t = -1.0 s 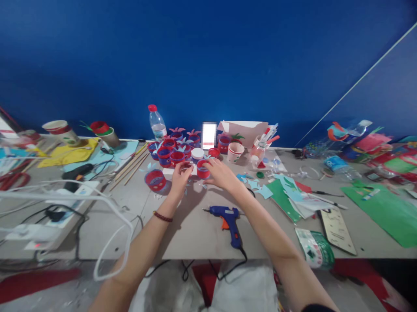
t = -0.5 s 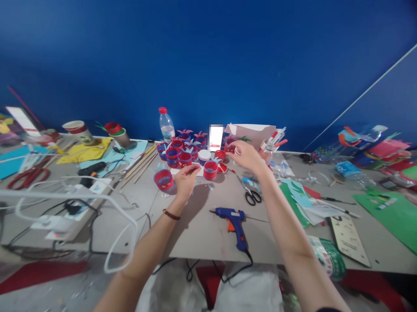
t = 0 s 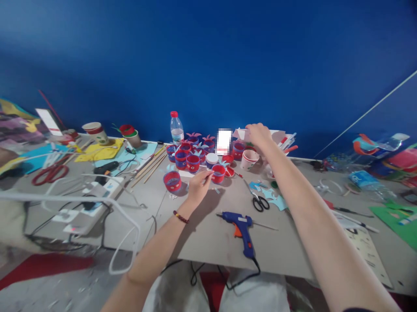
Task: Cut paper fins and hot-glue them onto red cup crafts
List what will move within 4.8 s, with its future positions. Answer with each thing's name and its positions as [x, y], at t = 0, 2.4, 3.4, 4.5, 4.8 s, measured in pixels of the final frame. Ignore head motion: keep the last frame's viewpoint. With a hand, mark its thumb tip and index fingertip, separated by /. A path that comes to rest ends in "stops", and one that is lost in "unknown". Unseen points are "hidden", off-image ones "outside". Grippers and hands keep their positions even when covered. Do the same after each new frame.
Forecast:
large white paper sheet: [261, 138] [231, 214] [207, 156] [201, 144] [198, 149]
right hand: [252, 133]/[247, 129] [263, 163]/[252, 167] [266, 177]/[265, 170] [243, 191]/[244, 191] [262, 200]/[262, 202]

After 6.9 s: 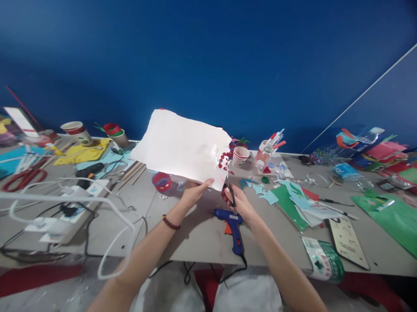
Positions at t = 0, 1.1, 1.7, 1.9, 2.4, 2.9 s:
large white paper sheet: [184, 148] [180, 149] [180, 143] [182, 141] [192, 141] [208, 139]
right hand: [224, 188]/[224, 193] [222, 191]/[226, 196] [222, 192]/[232, 199] [225, 193]/[234, 200] [227, 204]/[241, 204] [226, 206]/[238, 207]

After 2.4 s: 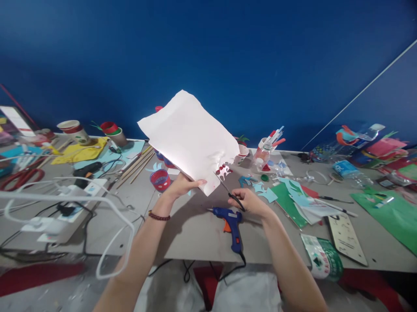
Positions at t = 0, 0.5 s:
large white paper sheet: [190, 139] [206, 137]

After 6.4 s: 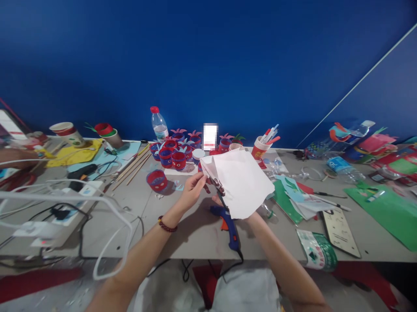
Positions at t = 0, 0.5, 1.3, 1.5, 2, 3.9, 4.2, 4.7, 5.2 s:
large white paper sheet: [240, 180] [231, 178] [233, 179] [232, 180] [234, 178] [239, 162] [244, 161] [248, 163] [234, 172]
black-handled scissors: [221, 198] [218, 201] [235, 194] [235, 192] [232, 190] [222, 188] [224, 186] stops
left hand: [208, 176]/[209, 185] [203, 173]/[204, 181] [205, 174]/[204, 184] [206, 174]/[204, 185] [207, 175]/[206, 185] [204, 175]/[198, 187] [204, 176]/[200, 186] [205, 176]/[195, 188] [205, 174]/[200, 185]
right hand: [212, 197]/[219, 200] [213, 207]/[219, 210] [237, 203]/[246, 208] [233, 197]/[242, 205] [231, 192]/[240, 203] [218, 195]/[231, 199] [221, 193]/[227, 198] [222, 194]/[237, 195] [221, 193]/[235, 195]

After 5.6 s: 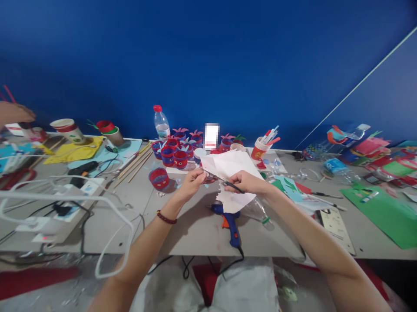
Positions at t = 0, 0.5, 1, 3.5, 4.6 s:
large white paper sheet: [232, 173] [232, 174] [233, 176] [236, 181] [257, 102]
black-handled scissors: [225, 182] [226, 183] [224, 181] [268, 185] [268, 185]
left hand: [210, 173]/[207, 180] [210, 174]/[206, 183] [211, 175]/[205, 186] [205, 174]/[201, 185] [200, 173]/[197, 184]
right hand: [224, 191]/[237, 193] [225, 191]/[240, 194] [222, 190]/[236, 191] [227, 148]/[226, 151] [273, 79]/[276, 79]

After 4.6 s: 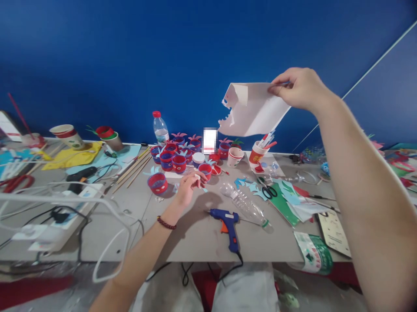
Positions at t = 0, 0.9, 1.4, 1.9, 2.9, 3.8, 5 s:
large white paper sheet: [253, 108] [246, 129] [239, 135] [241, 138] stops
empty clear plastic bottle: [246, 205] [246, 205] [246, 205] [246, 205] [277, 159] [265, 161] [259, 159]
small white paper cutout: [198, 180] [205, 184] [205, 183] [207, 182] [202, 182] [203, 182] [206, 183]
left hand: [199, 178]/[196, 189] [207, 182]/[205, 194] [207, 181]/[208, 190] [208, 182]/[208, 192] [203, 179]/[205, 187] [205, 179]/[206, 188] [208, 182]/[210, 189]
right hand: [267, 87]/[271, 86] [249, 120]/[249, 121] [243, 129]/[240, 126] [242, 189]/[240, 174] [253, 163]/[247, 164] [244, 166]/[241, 169] [235, 181]/[231, 178]

